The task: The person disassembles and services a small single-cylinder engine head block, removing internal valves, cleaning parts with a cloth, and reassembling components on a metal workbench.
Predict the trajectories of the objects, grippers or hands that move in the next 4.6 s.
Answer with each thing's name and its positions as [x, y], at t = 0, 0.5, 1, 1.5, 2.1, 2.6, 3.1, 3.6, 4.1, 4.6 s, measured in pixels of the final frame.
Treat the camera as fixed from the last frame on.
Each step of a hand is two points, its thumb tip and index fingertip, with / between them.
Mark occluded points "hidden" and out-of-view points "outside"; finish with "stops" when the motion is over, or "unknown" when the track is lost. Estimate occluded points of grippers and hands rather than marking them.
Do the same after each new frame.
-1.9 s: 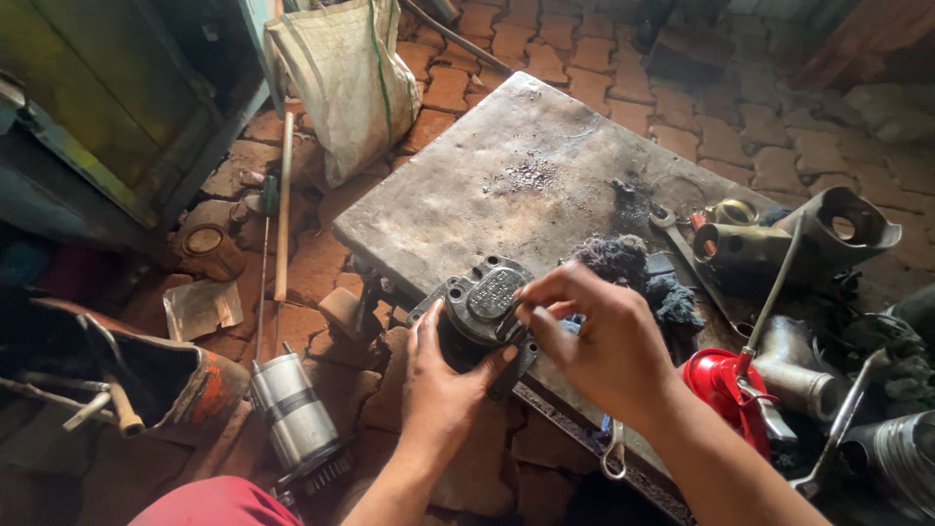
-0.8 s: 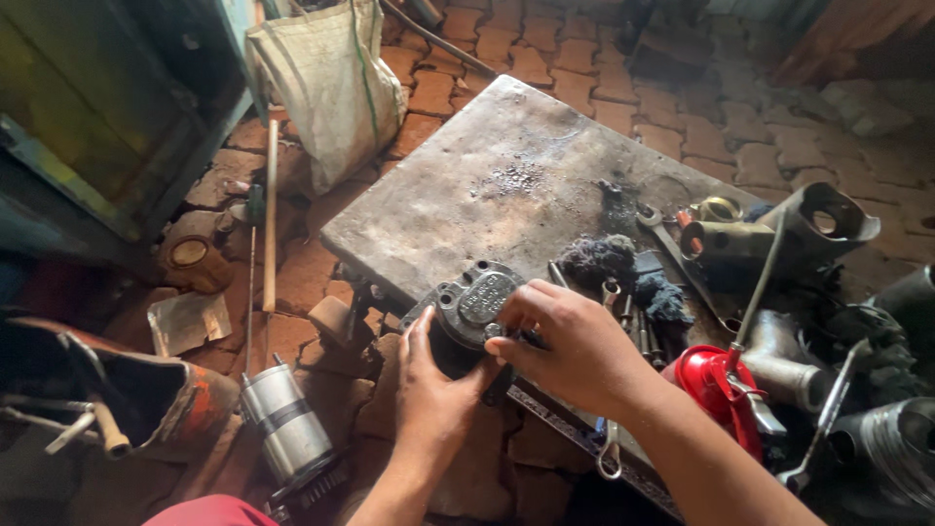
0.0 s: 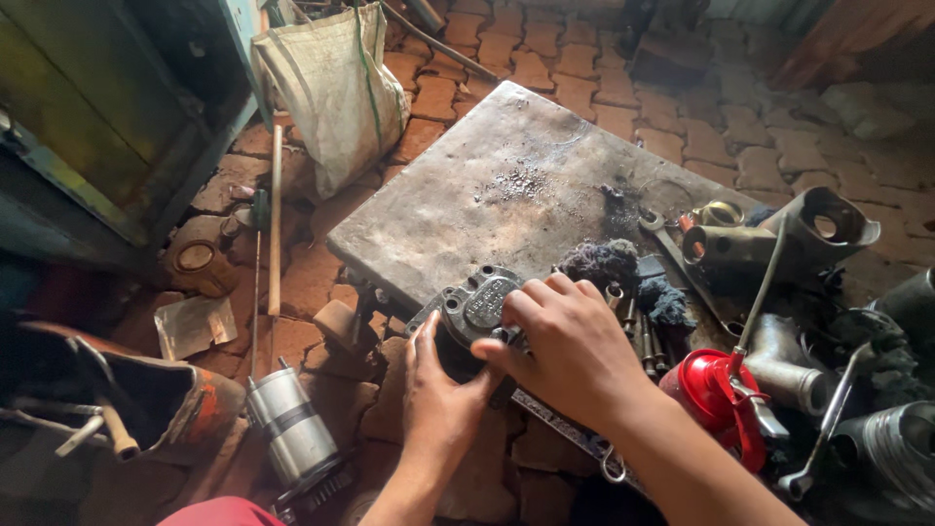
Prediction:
long hex-head steel bolt: hidden hidden hidden hidden [628, 259] [512, 254] [488, 250] [490, 252] [485, 273] [485, 267]
right hand: [483, 351]/[514, 333] [557, 309]/[572, 298] [629, 326]/[615, 318] [616, 329]/[615, 313] [596, 263]/[602, 261] [526, 243]/[524, 216] [497, 253]/[486, 212] [523, 277]/[493, 203] [516, 299]/[483, 238] [482, 270]/[484, 251]

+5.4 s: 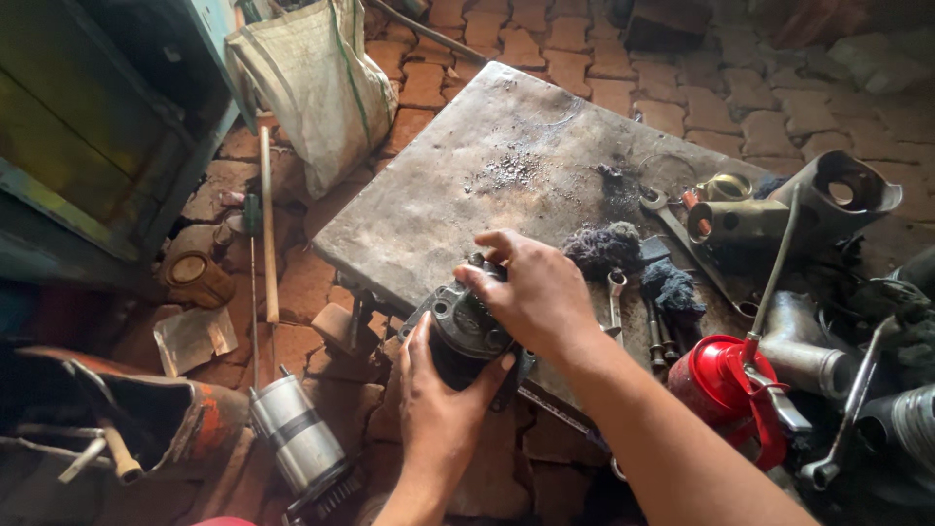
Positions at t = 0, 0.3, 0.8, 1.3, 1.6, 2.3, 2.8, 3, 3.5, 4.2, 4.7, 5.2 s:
long hex-head steel bolt: [654, 339] [654, 339] hidden hidden hidden [547, 285] [539, 283] [530, 298] stops
right hand: [463, 272]/[481, 249] [456, 272]/[488, 246] [660, 341]/[652, 331] [645, 353]/[635, 352] [638, 345]/[633, 333] [586, 270]/[567, 269] [550, 257]/[541, 251] [533, 286]/[534, 282] [514, 310]/[526, 290] [574, 283]/[591, 268] [662, 343]/[658, 338] [627, 328]/[639, 323]

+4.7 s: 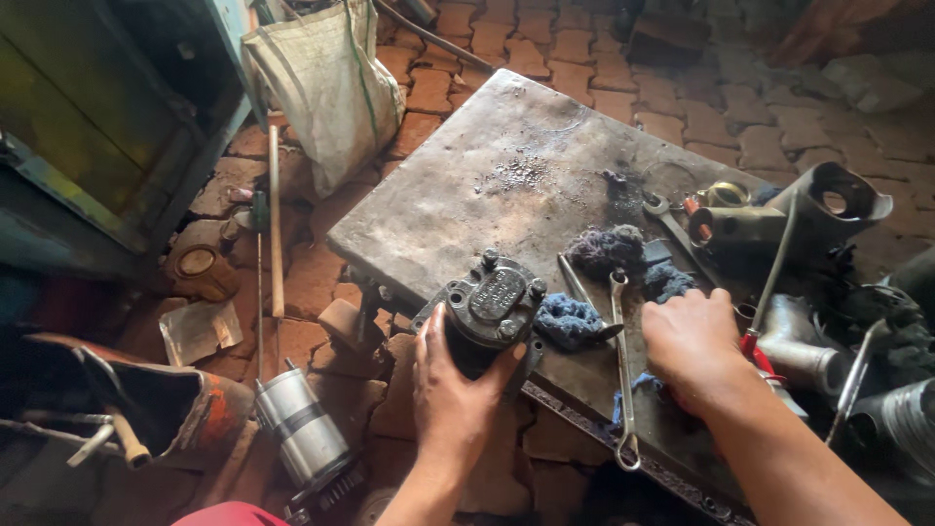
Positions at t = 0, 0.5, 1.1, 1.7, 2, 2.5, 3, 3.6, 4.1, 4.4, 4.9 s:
long hex-head steel bolt: hidden hidden hidden hidden [593, 293] [470, 271] [456, 294] stops
right hand: [663, 338]/[659, 333] [630, 323]/[641, 319] [594, 307]/[597, 307] [596, 375]/[601, 358] [583, 313]/[594, 300] [473, 263]/[480, 238] [462, 309]/[455, 278] [452, 303]/[472, 282] [487, 267]/[499, 254] [483, 264]/[490, 254] [504, 345]/[502, 315]

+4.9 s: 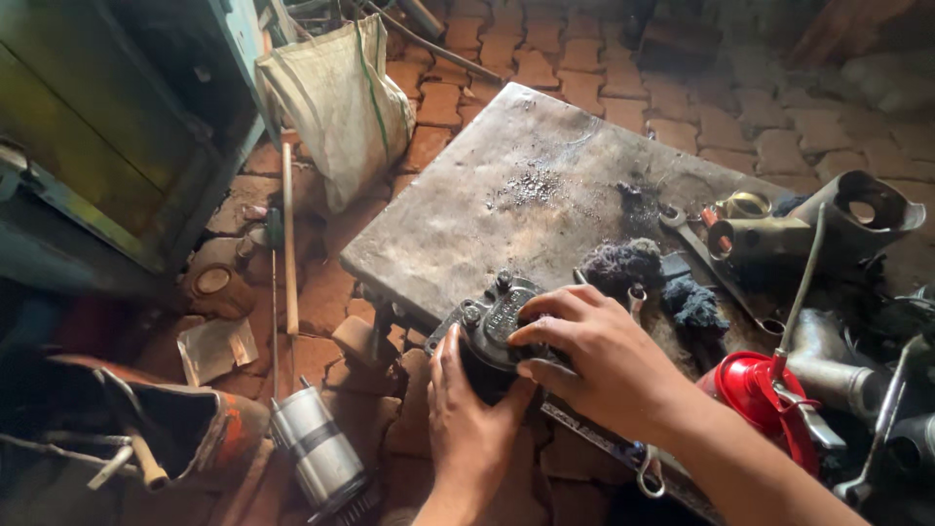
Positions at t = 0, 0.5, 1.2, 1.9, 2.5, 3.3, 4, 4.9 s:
left hand: [532, 376]/[449, 324] [536, 379]/[449, 329] [533, 384]/[450, 330] [483, 328]/[482, 308] [473, 324]/[460, 306] [478, 324]/[467, 298] [481, 319]/[464, 292] [484, 324]/[470, 312]
right hand: [518, 371]/[516, 340] [546, 329]/[551, 296] [544, 327]/[543, 307] [545, 325]/[547, 303] [546, 324]/[541, 300] [530, 322]/[545, 307] [548, 324]/[544, 300] [535, 324]/[552, 312]

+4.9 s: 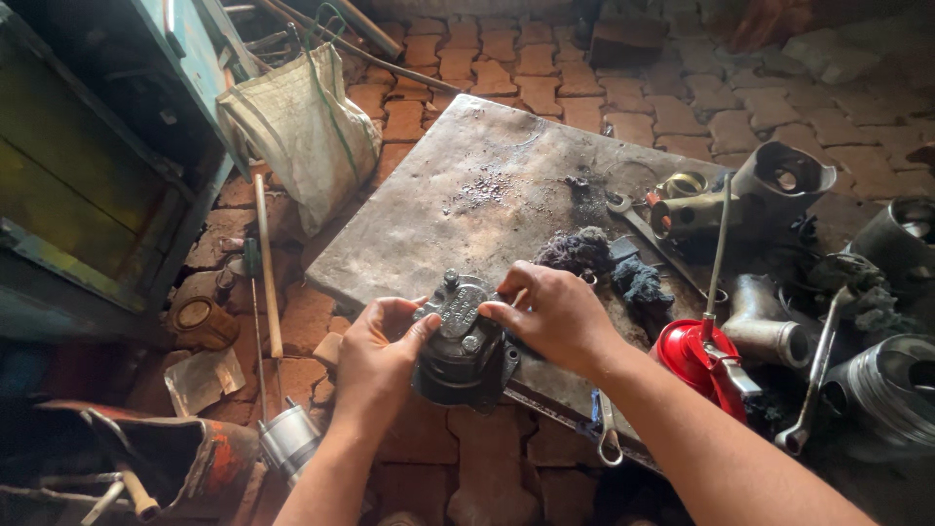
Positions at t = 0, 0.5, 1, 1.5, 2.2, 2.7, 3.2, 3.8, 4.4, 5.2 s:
right hand: [483, 312]/[501, 298] [484, 303]/[504, 294] [484, 306]/[496, 291] [486, 307]/[490, 290] [486, 306]/[499, 294] [498, 303]/[498, 285] [480, 307]/[506, 292] [470, 360]/[470, 336] [473, 362]/[468, 336] [465, 366]/[468, 329]

